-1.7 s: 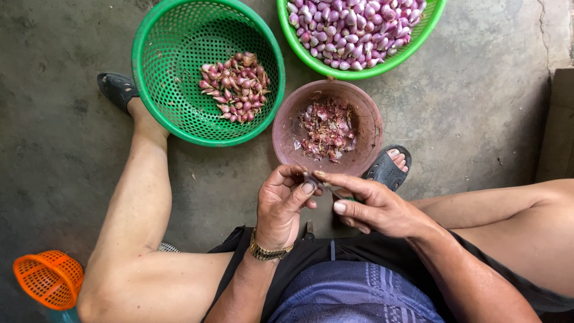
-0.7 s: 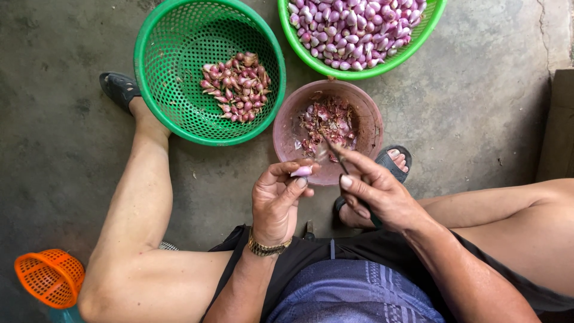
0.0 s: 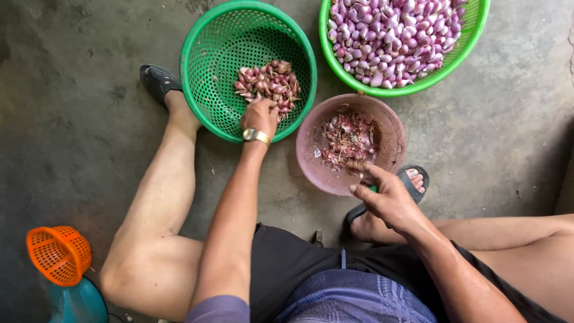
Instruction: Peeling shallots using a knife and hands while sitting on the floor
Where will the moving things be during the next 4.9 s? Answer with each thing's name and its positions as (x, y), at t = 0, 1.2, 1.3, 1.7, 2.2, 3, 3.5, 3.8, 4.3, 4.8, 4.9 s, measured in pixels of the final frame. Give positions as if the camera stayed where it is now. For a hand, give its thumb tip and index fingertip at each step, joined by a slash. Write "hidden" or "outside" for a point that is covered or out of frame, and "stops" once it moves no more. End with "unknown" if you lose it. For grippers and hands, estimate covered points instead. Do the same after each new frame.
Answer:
small knife with green handle: (366, 180) (373, 214) (355, 203) (357, 202) (373, 197) (360, 197) (359, 196) (358, 195) (358, 196) (363, 194) (364, 195)
small purple shallot: hidden (331, 179) (331, 182) (335, 184) (344, 178) (341, 184) (338, 178) stops
left hand: (275, 111)/(276, 106) (328, 183)/(326, 169) (332, 188)/(328, 173) (341, 195)/(332, 179) (346, 185)/(343, 175) (348, 189)/(336, 180) (337, 185)/(335, 171) (340, 187)/(335, 174) (340, 185)/(337, 174) (337, 184)/(333, 168) (335, 184)/(333, 168)
right hand: (351, 186)/(350, 180) (367, 203)/(347, 170) (360, 215)/(341, 176) (362, 213)/(342, 175) (371, 193)/(354, 170) (365, 210)/(348, 182) (368, 210)/(351, 176) (367, 211)/(347, 180) (366, 214)/(347, 173) (367, 207)/(350, 175) (369, 206)/(351, 173)

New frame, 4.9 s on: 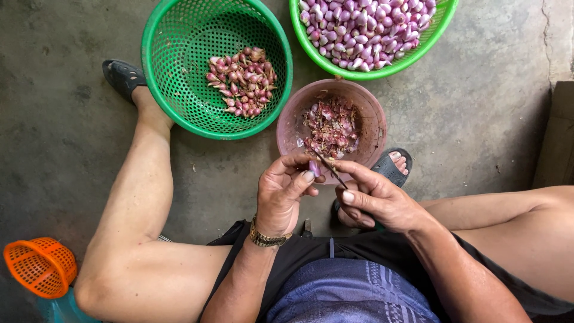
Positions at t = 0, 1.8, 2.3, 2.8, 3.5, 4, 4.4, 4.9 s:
small knife with green handle: (342, 183) (346, 182) (355, 145) (334, 160) (342, 177) (343, 180) (334, 189) (342, 186)
small purple shallot: (314, 168) (319, 78) hidden hidden hidden hidden hidden hidden
small purple shallot: hidden hidden hidden hidden (264, 101) (306, 161) (312, 168) (320, 170)
left hand: (311, 174)/(308, 158) (378, 114)/(369, 97) (102, 79)/(146, 57) (246, 98)/(247, 97) (269, 108)/(263, 96) (299, 164)/(299, 153) (311, 175)/(305, 163) (321, 177)/(315, 168)
right hand: (347, 195)/(327, 162) (313, 157)/(304, 133) (333, 158)/(341, 165) (322, 172)/(320, 142) (332, 165)/(320, 139) (347, 178)/(327, 154) (334, 204)/(316, 166) (339, 189)/(322, 164)

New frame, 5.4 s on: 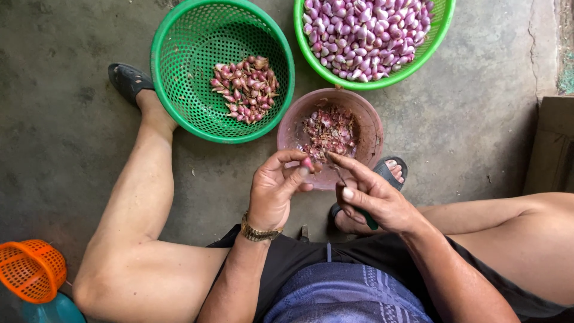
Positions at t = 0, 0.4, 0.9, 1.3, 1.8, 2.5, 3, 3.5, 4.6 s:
small knife with green handle: (346, 188) (337, 189) (349, 186) (335, 190) (335, 190) (335, 190) (347, 183) (338, 189) (343, 182)
small purple shallot: (308, 164) (315, 173) (323, 178) (313, 171) stops
left hand: (304, 167)/(304, 155) (321, 177)/(312, 168) (327, 182)/(325, 174) (315, 178)/(308, 164) (317, 180)/(310, 166) (317, 180)/(308, 168) (310, 176)/(311, 162) (320, 180)/(313, 168) (314, 176)/(312, 162)
right hand: (345, 190)/(329, 155) (338, 206)/(321, 171) (343, 184)/(333, 164) (339, 206)/(323, 169) (339, 206)/(321, 167) (337, 204)/(321, 170) (347, 190)/(334, 161) (338, 203)/(320, 169) (343, 193)/(327, 163)

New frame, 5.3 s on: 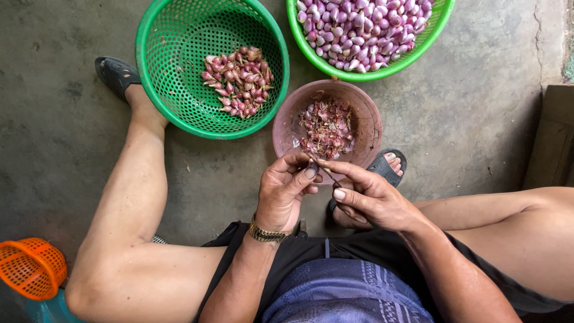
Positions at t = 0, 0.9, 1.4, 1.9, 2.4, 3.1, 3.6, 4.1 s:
small knife with green handle: (338, 185) (343, 184) (351, 167) (357, 149) (337, 167) (343, 179) (331, 183) (333, 186)
small purple shallot: hidden hidden hidden hidden hidden (254, 101) (305, 160) (309, 169)
left hand: (312, 172)/(309, 160) (309, 174)/(308, 161) (313, 172)/(306, 158) (254, 82)/(251, 76) (234, 102)/(240, 108) (261, 116)/(252, 99) (306, 166)/(302, 155) (315, 178)/(305, 163)
right hand: (337, 196)/(320, 165) (344, 192)/(328, 150) (347, 170)/(335, 136) (343, 152)/(345, 170) (330, 167)/(320, 141) (330, 167)/(323, 136) (337, 190)/(317, 155) (334, 199)/(314, 163)

